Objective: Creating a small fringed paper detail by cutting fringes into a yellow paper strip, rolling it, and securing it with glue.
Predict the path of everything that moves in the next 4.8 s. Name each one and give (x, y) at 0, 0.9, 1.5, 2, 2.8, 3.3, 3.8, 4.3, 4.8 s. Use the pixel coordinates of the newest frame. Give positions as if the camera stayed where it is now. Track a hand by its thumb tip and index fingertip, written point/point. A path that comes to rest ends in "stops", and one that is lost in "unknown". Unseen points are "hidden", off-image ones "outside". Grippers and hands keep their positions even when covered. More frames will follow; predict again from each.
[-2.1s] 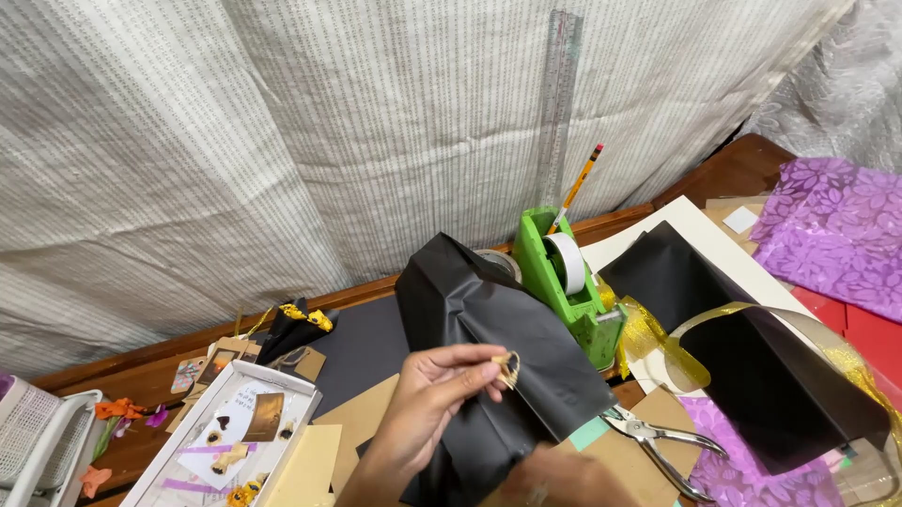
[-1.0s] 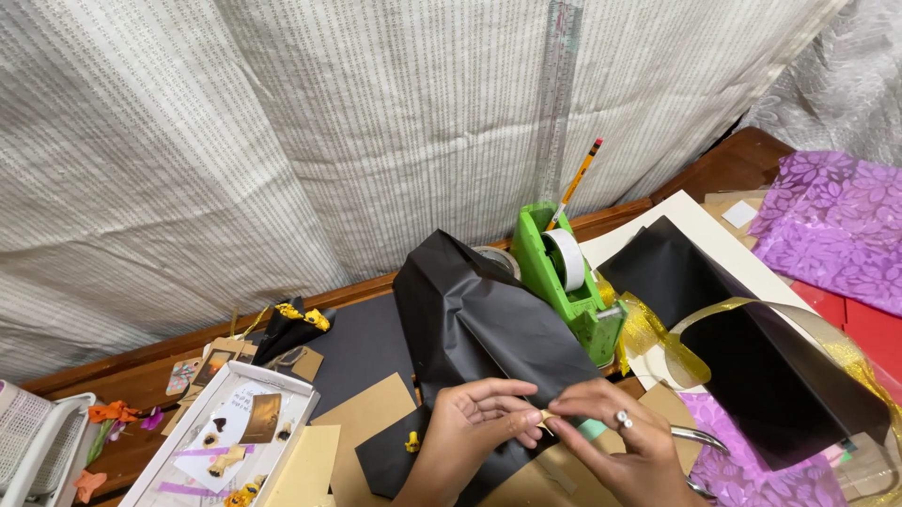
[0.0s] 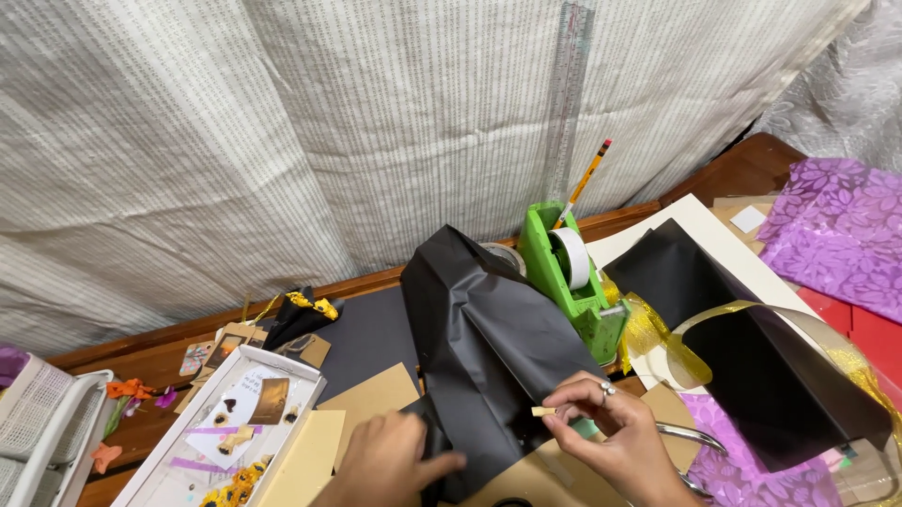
black-handled scissors: (513, 503) (513, 503) (513, 503) (513, 503) hidden hidden hidden (486, 499) (541, 402)
small beige paper strip: (543, 411) (531, 434) (524, 448) (509, 462) hidden hidden hidden hidden hidden
small yellow paper flower: hidden hidden hidden hidden hidden hidden hidden (248, 431) (428, 407)
left hand: (466, 460)/(410, 460) (500, 488)/(500, 470) (476, 455)/(472, 436) (520, 476)/(517, 468) (194, 504)/(188, 482) (254, 476)/(267, 467) (250, 484)/(264, 467) (233, 444)/(243, 445) (422, 403)/(420, 411)
right hand: (547, 421)/(545, 408) (513, 471)/(505, 442) (528, 448)/(520, 435) (517, 468)/(512, 452) outside outside unknown

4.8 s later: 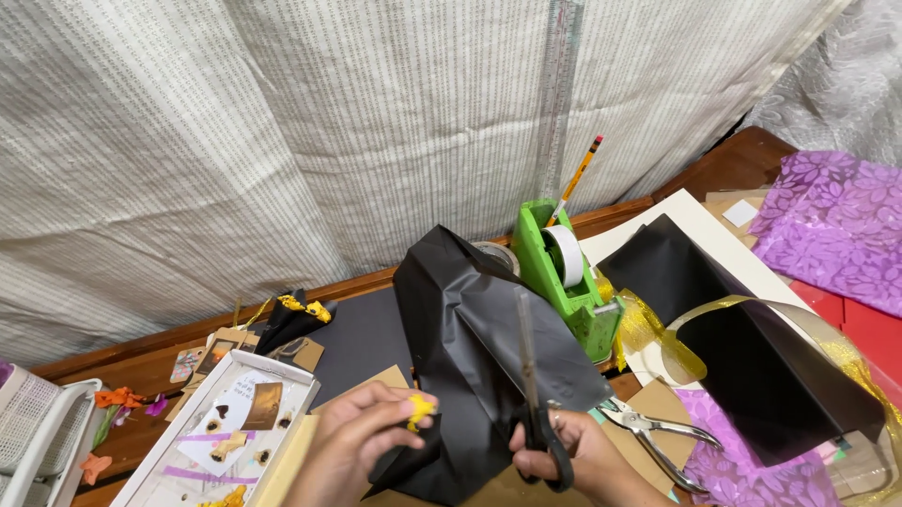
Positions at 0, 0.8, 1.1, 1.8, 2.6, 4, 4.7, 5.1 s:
black-handled scissors: (534, 401) (583, 395) (595, 397) (621, 414) (579, 388) (654, 406) (538, 395) (530, 395)
small yellow paper flower: (420, 410) (531, 438) (537, 440) (346, 450) (354, 471) stops
small yellow paper flower: (411, 431) (411, 431) (411, 431) (411, 431) (408, 381) (558, 428) (469, 361) (474, 374)
left hand: (414, 406)/(412, 413) (551, 451)/(533, 423) (547, 443)/(549, 435) (366, 465)/(373, 462) (412, 396)/(416, 387) (563, 434)/(562, 421) (470, 384)/(462, 365) (479, 393)/(469, 382)
right hand: (515, 460)/(516, 448) (542, 434)/(546, 428) (547, 436)/(554, 439) (544, 452)/(562, 452) (533, 432)/(529, 403) (565, 428)/(565, 420) (542, 428)/(557, 372) (556, 417)/(558, 370)

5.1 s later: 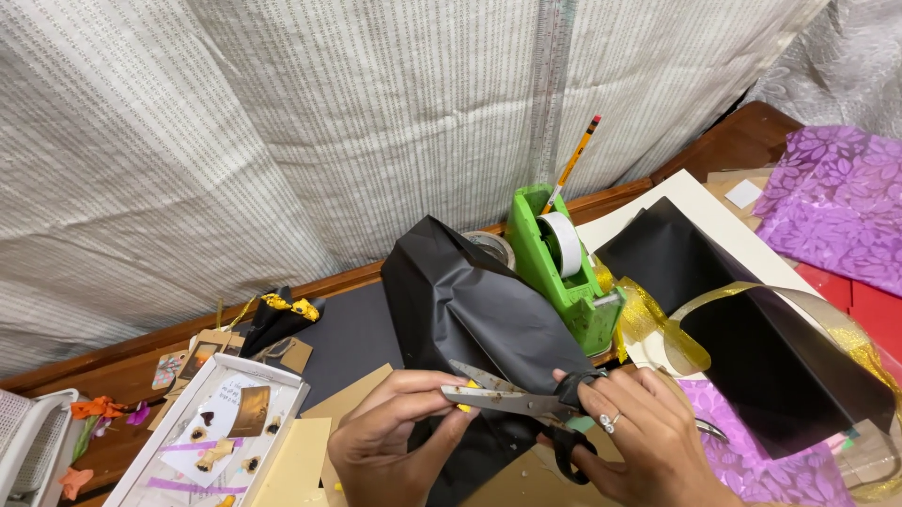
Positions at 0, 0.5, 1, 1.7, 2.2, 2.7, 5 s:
black-handled scissors: (530, 404) (528, 407) (581, 382) (538, 398) (555, 377) (545, 379) (525, 391)
small yellow paper flower: (467, 397) (463, 404) (455, 387) (466, 389) (345, 435) (338, 475) (338, 475)
left hand: (473, 408)/(462, 398) (469, 413)/(459, 409) (462, 400)/(464, 363) (455, 397)/(473, 386) (332, 434)/(341, 444) (141, 479)/(151, 447) unknown
right hand: (558, 425)/(559, 376) (572, 428)/(561, 377) (560, 432)/(559, 370) (582, 411)/(569, 363) (575, 403)/(570, 356) (561, 402)/(563, 358) (570, 404)/(568, 378)

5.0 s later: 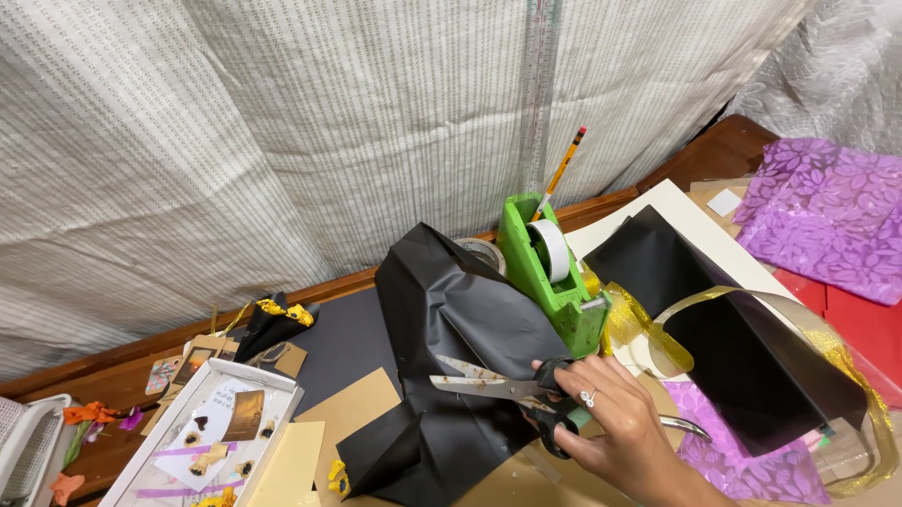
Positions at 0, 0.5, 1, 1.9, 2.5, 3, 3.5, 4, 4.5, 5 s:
black-handled scissors: (513, 390) (513, 391) (513, 387) (531, 383) (521, 392) (517, 388) (520, 384) (562, 380) (526, 390) (525, 389)
yellow fringed paper flower with dark center: hidden hidden hidden (475, 379) (454, 377) (464, 373) stops
right hand: (557, 403)/(554, 377) (557, 402)/(554, 378) (547, 405)/(543, 372) (536, 410)/(552, 362) (538, 409)/(546, 358) (556, 408)/(547, 361) (552, 402)/(554, 360) (546, 414)/(552, 377) (535, 420)/(543, 359) (572, 402)/(556, 358)

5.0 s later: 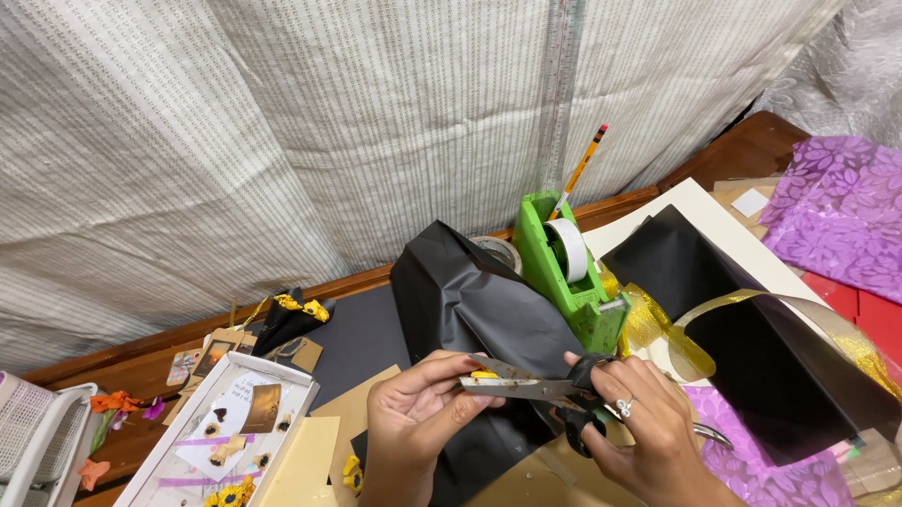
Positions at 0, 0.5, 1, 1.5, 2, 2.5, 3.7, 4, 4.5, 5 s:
black-handled scissors: (541, 390) (565, 419) (516, 473) (524, 492) stops
yellow fringed paper flower with dark center: (483, 376) (451, 364) (482, 377) (556, 414) (547, 416) (557, 406) (555, 412) (555, 405) (548, 415) (545, 407)
left hand: (484, 397)/(480, 367) (460, 370)/(459, 355) (495, 384)/(484, 373) (558, 426)/(560, 415) (536, 402)/(544, 392) (550, 416)/(554, 403) (544, 409)/(558, 391) (534, 398)/(557, 384) (557, 420)/(560, 396) (539, 401)/(540, 403)
right hand: (589, 404)/(573, 359) (602, 441)/(577, 403) outside/(520, 494) (552, 427)/(540, 398) (556, 427)/(547, 406) (571, 410)/(560, 401) (570, 408)/(555, 403) (573, 402)/(556, 394) (559, 403)/(548, 392) (556, 412)/(548, 401)

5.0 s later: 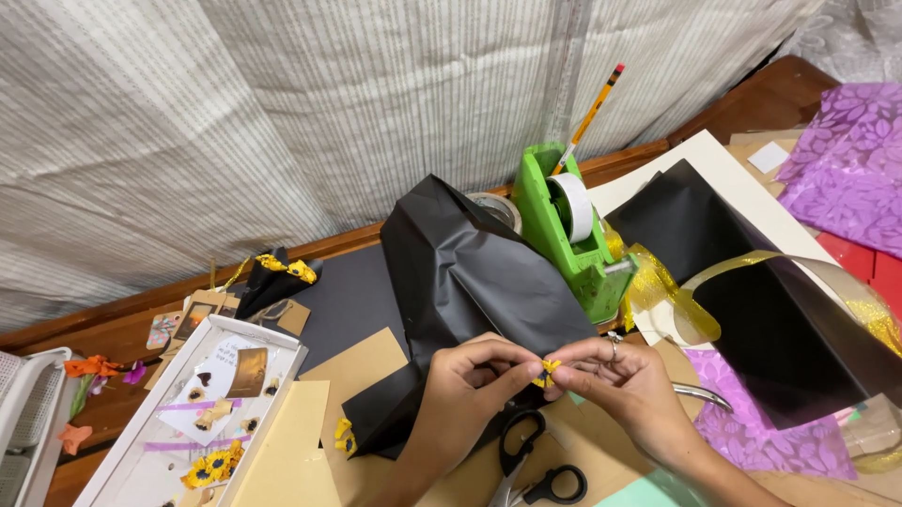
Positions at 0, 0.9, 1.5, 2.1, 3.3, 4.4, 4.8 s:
yellow fringed paper flower with dark center: (545, 372) (557, 368) (559, 373) (574, 357) (559, 379) (563, 381) (544, 361)
left hand: (540, 367)/(541, 368) (543, 372)/(548, 372) (545, 369)/(549, 379) (540, 366)/(548, 367) (545, 376)/(547, 385) (551, 385)/(554, 391) (538, 372)/(535, 377)
right hand: (556, 376)/(548, 365) (569, 372)/(555, 366) (565, 365)/(556, 377) (568, 358)/(569, 374) (570, 377)/(565, 386) (567, 369)/(566, 387) (561, 402)/(566, 385)

